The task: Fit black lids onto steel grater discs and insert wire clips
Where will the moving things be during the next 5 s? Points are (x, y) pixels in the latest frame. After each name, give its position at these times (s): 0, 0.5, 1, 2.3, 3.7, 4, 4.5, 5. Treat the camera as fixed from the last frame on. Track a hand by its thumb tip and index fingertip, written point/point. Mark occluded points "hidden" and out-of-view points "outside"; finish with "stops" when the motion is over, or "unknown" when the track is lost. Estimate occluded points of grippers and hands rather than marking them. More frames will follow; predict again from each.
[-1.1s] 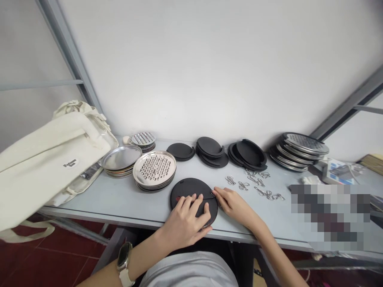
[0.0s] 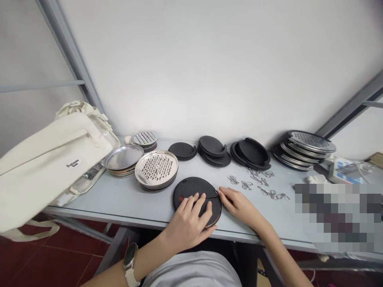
right hand: (219, 192)/(222, 202) (220, 193)/(226, 204) (218, 192)/(224, 202) (219, 192)/(220, 197) (219, 193)/(214, 192) stops

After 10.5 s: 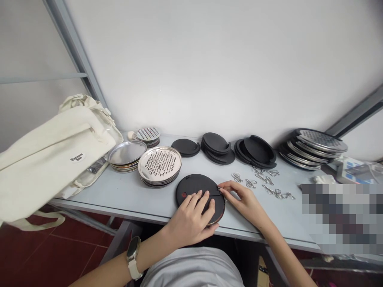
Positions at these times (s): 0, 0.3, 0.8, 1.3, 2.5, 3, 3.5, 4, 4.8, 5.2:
right hand: (221, 190)/(219, 189) (221, 189)/(224, 195) (222, 189)/(229, 200) (221, 188)/(228, 200) (221, 190)/(225, 200) (221, 196)/(231, 204) (221, 189)/(226, 198) (221, 191)/(227, 200) stops

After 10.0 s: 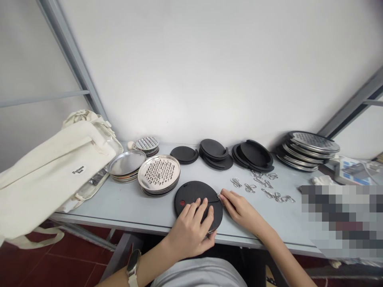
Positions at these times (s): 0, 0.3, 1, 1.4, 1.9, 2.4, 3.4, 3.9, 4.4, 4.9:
right hand: (221, 197)/(224, 205) (219, 195)/(222, 204) (222, 199)/(225, 207) (221, 196)/(223, 203) (222, 195)/(223, 202) (225, 193)/(225, 201) (220, 202)/(218, 198) (221, 202)/(219, 202) (224, 195)/(224, 194) (227, 192)/(226, 194)

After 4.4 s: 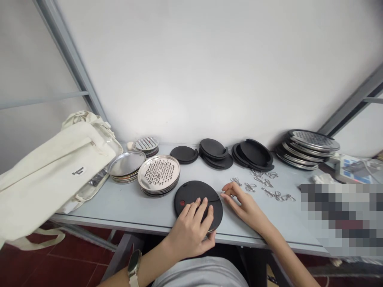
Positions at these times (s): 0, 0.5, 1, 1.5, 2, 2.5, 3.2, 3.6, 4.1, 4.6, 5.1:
small metal wire clip: (223, 192) (225, 193) (221, 191) (215, 192) (217, 194) stops
right hand: (225, 194)/(224, 194) (228, 192)/(227, 194) (221, 191)/(225, 196) (219, 193)/(216, 193) (219, 195)/(218, 198) (219, 195)/(217, 197) (220, 197)/(218, 198) (220, 197)/(217, 196) (220, 195)/(217, 197) (220, 194)/(219, 198) (220, 194)/(224, 203)

